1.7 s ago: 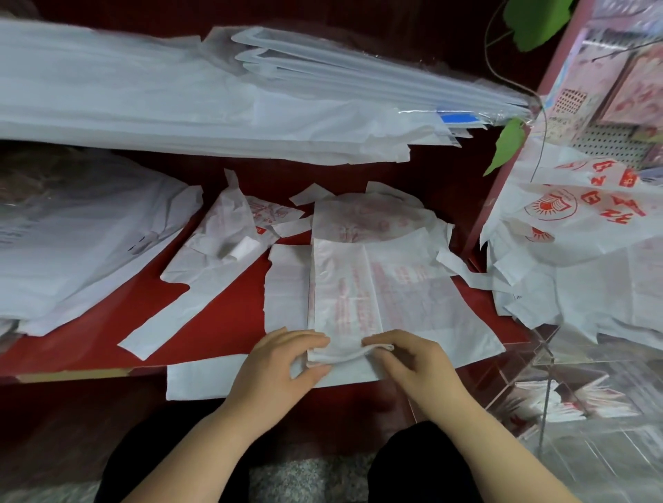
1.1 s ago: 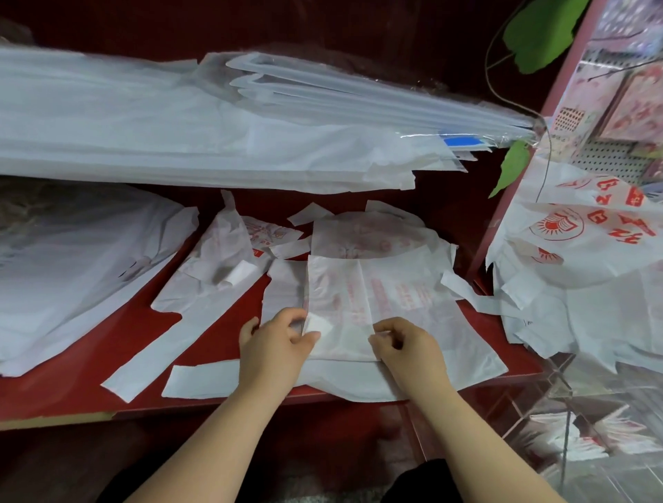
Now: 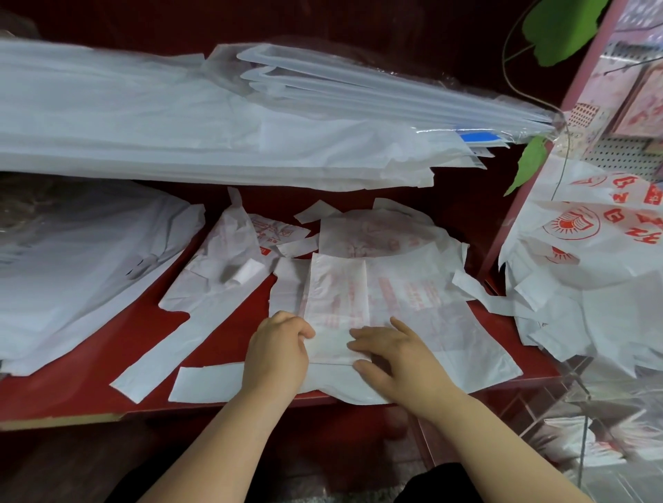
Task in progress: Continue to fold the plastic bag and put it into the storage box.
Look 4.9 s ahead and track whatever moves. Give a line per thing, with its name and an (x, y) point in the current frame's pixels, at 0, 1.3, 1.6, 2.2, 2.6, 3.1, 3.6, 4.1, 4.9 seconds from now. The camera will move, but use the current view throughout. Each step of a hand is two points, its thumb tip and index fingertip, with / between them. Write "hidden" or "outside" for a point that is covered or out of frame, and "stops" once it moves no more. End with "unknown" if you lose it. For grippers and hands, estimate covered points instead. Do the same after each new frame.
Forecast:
white plastic bag with faint red print: (337, 309) (340, 345) (338, 338) (332, 339) (330, 346) (329, 321) (338, 317) (329, 314) (328, 311)
left hand: (291, 322)/(307, 318) (310, 370)/(320, 355) (307, 334)/(293, 306) (301, 360)/(325, 351) (328, 382)/(334, 323) (303, 311)/(307, 301) (333, 317)/(324, 300) (327, 308)/(326, 279) (322, 316)/(315, 305)
right hand: (351, 360)/(342, 342) (373, 381)/(370, 383) (371, 348)/(375, 323) (363, 366)/(352, 358) (351, 377)/(338, 332) (362, 321)/(357, 305) (354, 293)/(361, 284) (327, 314)/(327, 285) (352, 315)/(356, 284)

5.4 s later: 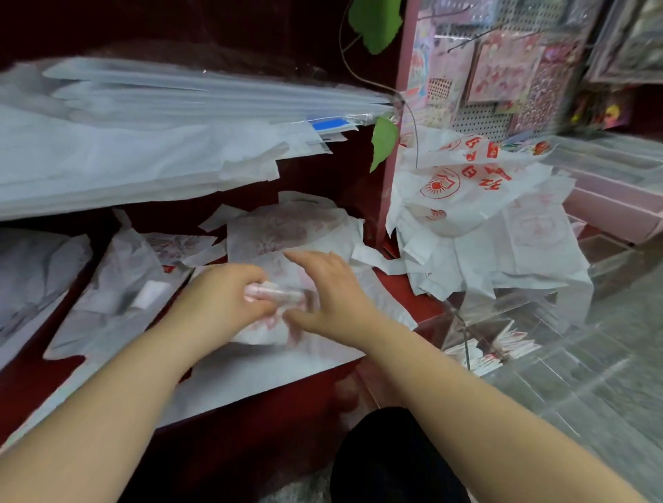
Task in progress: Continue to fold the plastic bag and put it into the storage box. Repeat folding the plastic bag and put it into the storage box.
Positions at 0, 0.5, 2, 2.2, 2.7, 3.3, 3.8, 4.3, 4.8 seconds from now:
white plastic bag with faint red print: (271, 306) (464, 345) (551, 338) (555, 328) hidden hidden hidden hidden hidden
white plastic bag with bold red print: (285, 353) (285, 353) (285, 353) (285, 353) (285, 353) (253, 334) (222, 336) (274, 358) (274, 380)
left hand: (275, 299)/(264, 307) (453, 332)/(452, 346) (494, 339)/(488, 306) (495, 341)/(487, 306) (403, 351)/(398, 345) (222, 429)/(223, 404) (141, 384)/(157, 353) (240, 356)/(224, 332) (207, 377)/(215, 346)
right hand: (283, 309)/(283, 256) (464, 348)/(467, 300) (568, 332)/(561, 334) (580, 322)/(568, 320) (495, 317)/(490, 312) (365, 351)/(351, 350) (336, 372)/(325, 365) (328, 305)/(322, 299) (310, 289)/(335, 270)

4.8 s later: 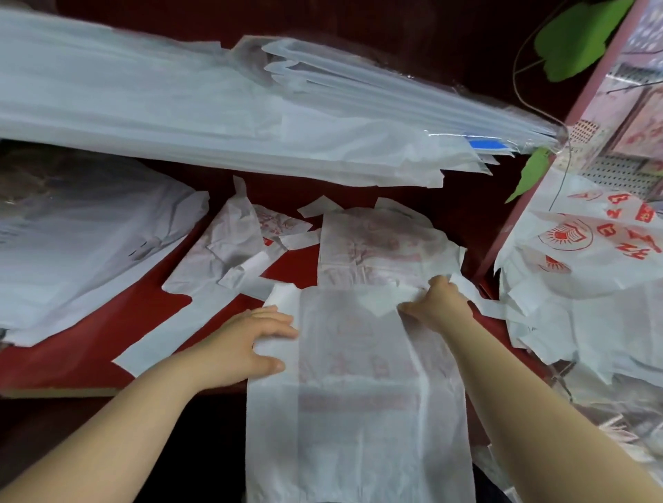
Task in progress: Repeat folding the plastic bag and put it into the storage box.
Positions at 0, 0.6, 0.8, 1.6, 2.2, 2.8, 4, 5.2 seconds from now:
white plastic bag with bold red print: (354, 384) (355, 361) (353, 362) (341, 350) (333, 364) (327, 362) (321, 363) (328, 340)
left hand: (291, 357)/(307, 330) (294, 308)/(298, 265) (294, 308)/(291, 261) (276, 248)/(273, 224) (255, 316)/(264, 274) (273, 306)/(270, 292) (311, 297)/(309, 275) (223, 436)/(260, 342)
right hand: (397, 303)/(424, 293) (399, 285)/(400, 277) (396, 284)/(387, 284) (411, 265)/(410, 263) (407, 330)/(402, 332) (410, 344)/(403, 361) (339, 313)/(345, 285) (429, 409)/(416, 356)

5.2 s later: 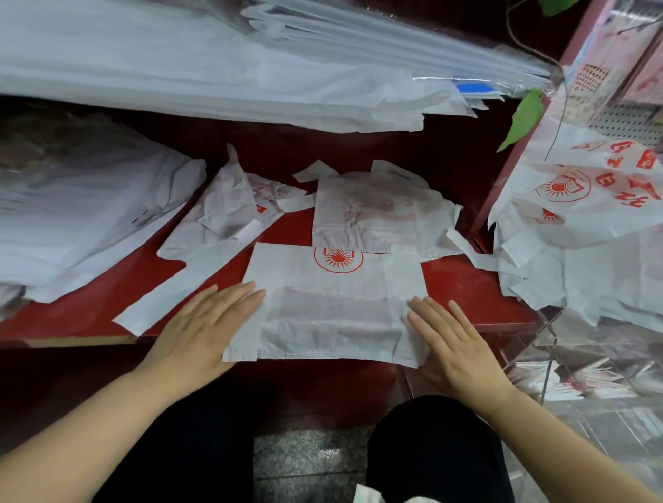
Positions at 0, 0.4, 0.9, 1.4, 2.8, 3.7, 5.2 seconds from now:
white plastic bag with bold red print: (331, 304) (335, 312) (346, 311) (346, 290) (336, 279) (328, 280) (320, 272)
left hand: (230, 380)/(259, 296) (243, 366)/(259, 314) (243, 332)/(270, 317) (261, 293)/(272, 316) (261, 249)/(252, 228) (304, 261)/(301, 234) (328, 330)/(313, 325)
right hand: (420, 354)/(407, 305) (425, 324)/(417, 321) (453, 334)/(430, 313) (432, 304)/(427, 322) (417, 270)/(430, 300) (325, 281)/(332, 253) (363, 344)/(335, 304)

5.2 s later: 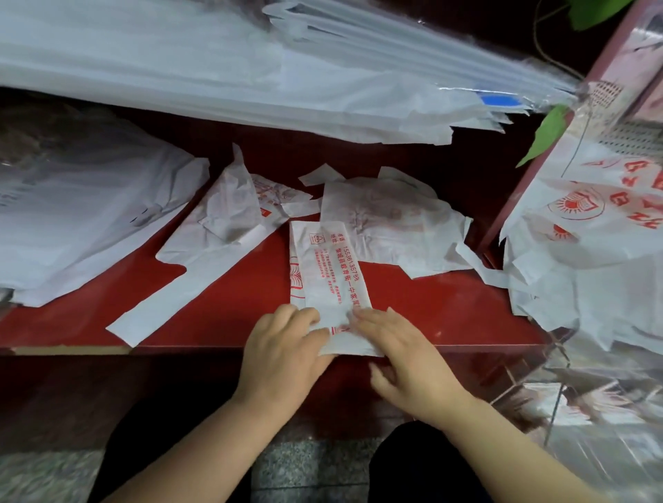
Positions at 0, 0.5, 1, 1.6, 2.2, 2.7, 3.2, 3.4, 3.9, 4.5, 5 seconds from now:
white plastic bag with bold red print: (329, 285) (333, 296) (325, 288) (319, 291) (325, 309) (327, 297) (322, 292) (325, 297) (342, 323) (335, 307) (344, 310)
left hand: (336, 348)/(320, 341) (303, 354)/(323, 315) (312, 329)/(308, 338) (293, 330)/(283, 294) (293, 365)/(308, 326) (301, 296)/(289, 277) (297, 309)/(298, 293) (321, 353)/(308, 319) (310, 345)/(315, 310) (310, 275)/(296, 256) (368, 372)/(352, 282)
right hand: (372, 364)/(344, 320) (378, 351)/(352, 334) (362, 337)/(358, 334) (348, 296)/(356, 303) (341, 378)/(343, 329) (358, 306)/(357, 298) (348, 304)/(355, 291) (335, 331)/(339, 318) (379, 350)/(364, 331) (371, 284)/(378, 278) (358, 312)/(347, 307)

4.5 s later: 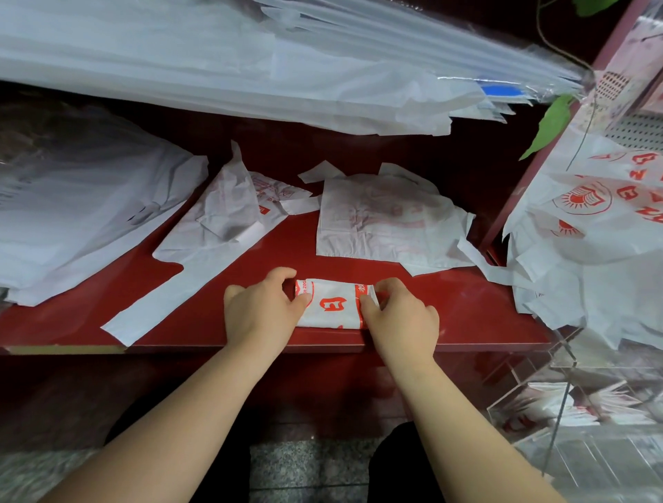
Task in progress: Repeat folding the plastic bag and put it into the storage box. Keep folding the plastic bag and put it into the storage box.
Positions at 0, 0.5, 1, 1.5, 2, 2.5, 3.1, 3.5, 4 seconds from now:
white plastic bag with bold red print: (334, 304) (342, 307) (351, 348) (493, 360) outside outside outside stops
left hand: (307, 271)/(294, 253) (366, 370)/(350, 279) (323, 353)/(347, 333) (482, 365)/(483, 370) (645, 382)/(644, 391) (654, 369)/(638, 369) outside/(656, 383) outside/(660, 393) outside
right hand: (370, 281)/(377, 275) (357, 309)/(346, 304) (381, 352)/(374, 341) (495, 375)/(512, 381) outside outside/(656, 384) outside outside outside

